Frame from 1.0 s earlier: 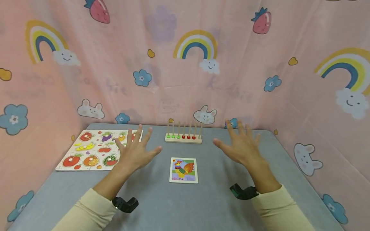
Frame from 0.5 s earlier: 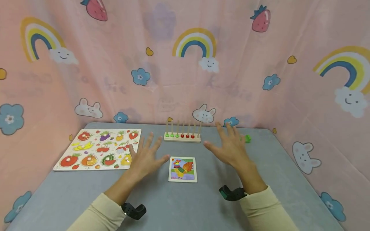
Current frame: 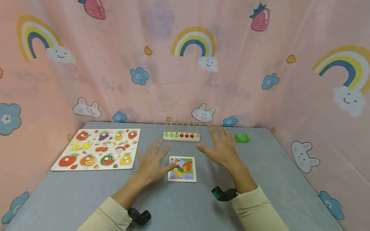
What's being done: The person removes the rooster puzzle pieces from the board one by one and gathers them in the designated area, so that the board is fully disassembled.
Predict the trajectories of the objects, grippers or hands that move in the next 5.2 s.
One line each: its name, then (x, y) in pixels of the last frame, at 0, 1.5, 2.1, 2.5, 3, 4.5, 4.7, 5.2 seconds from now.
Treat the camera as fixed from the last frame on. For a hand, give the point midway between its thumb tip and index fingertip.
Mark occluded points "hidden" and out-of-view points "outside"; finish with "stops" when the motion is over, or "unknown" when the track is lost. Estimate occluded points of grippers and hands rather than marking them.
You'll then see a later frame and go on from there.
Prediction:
left hand: (178, 153) (184, 173) unknown
right hand: (208, 134) (188, 140) (183, 145) (180, 151) (180, 156) (182, 159) stops

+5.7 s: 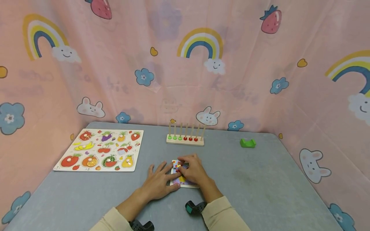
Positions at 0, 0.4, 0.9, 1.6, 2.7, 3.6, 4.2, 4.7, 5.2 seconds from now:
jigsaw piece with sun and rooster head: (177, 164) (178, 161) (188, 155) (204, 152) (218, 156) (215, 163) stops
right hand: (184, 162) (186, 159) (194, 155) (210, 152) (223, 156) (221, 162) (222, 154) (217, 146) (206, 145)

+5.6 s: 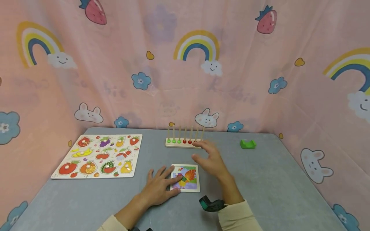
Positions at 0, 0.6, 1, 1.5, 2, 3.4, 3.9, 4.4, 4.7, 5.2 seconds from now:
light blue jigsaw piece: (185, 169) (185, 169) (185, 169) (185, 169) (185, 169) (184, 169) (184, 169) (184, 168) (187, 164) (196, 158)
right hand: (197, 150) (192, 157) (191, 161) (189, 165) (190, 168) (190, 167) (190, 168) (190, 166) (192, 162) (202, 158)

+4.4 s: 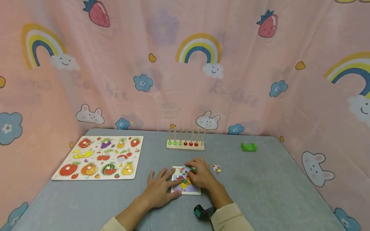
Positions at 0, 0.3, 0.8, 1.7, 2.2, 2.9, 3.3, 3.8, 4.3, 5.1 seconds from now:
light blue jigsaw piece: (185, 170) (188, 166) (198, 160) (224, 158) (233, 160) (233, 165) (233, 167) (233, 169) stops
right hand: (191, 168) (194, 164) (203, 160) (228, 157) (238, 158) (239, 164) (239, 166) (239, 168) (241, 163) (234, 159)

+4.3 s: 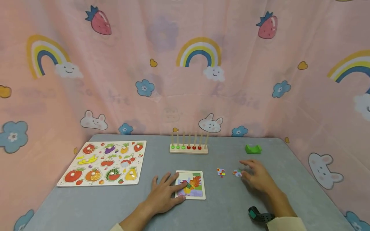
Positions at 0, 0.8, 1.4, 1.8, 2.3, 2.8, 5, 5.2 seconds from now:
right hand: (245, 166) (238, 161) (222, 160) (212, 160) (204, 165) (202, 170) (200, 175) (201, 175)

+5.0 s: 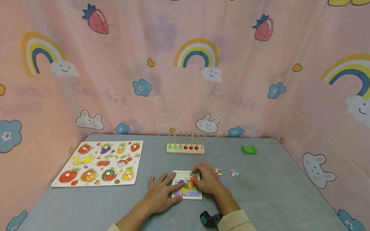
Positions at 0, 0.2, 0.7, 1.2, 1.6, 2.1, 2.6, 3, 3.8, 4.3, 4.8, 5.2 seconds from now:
green and orange jigsaw piece: (194, 175) (194, 176) (195, 176) (199, 169) (205, 166) (217, 163) (231, 160) (239, 160) (251, 164) (251, 170) (250, 173) (250, 173)
right hand: (197, 175) (198, 175) (199, 173) (204, 166) (210, 164) (222, 161) (237, 158) (244, 159) (255, 162) (256, 167) (254, 170) (255, 171)

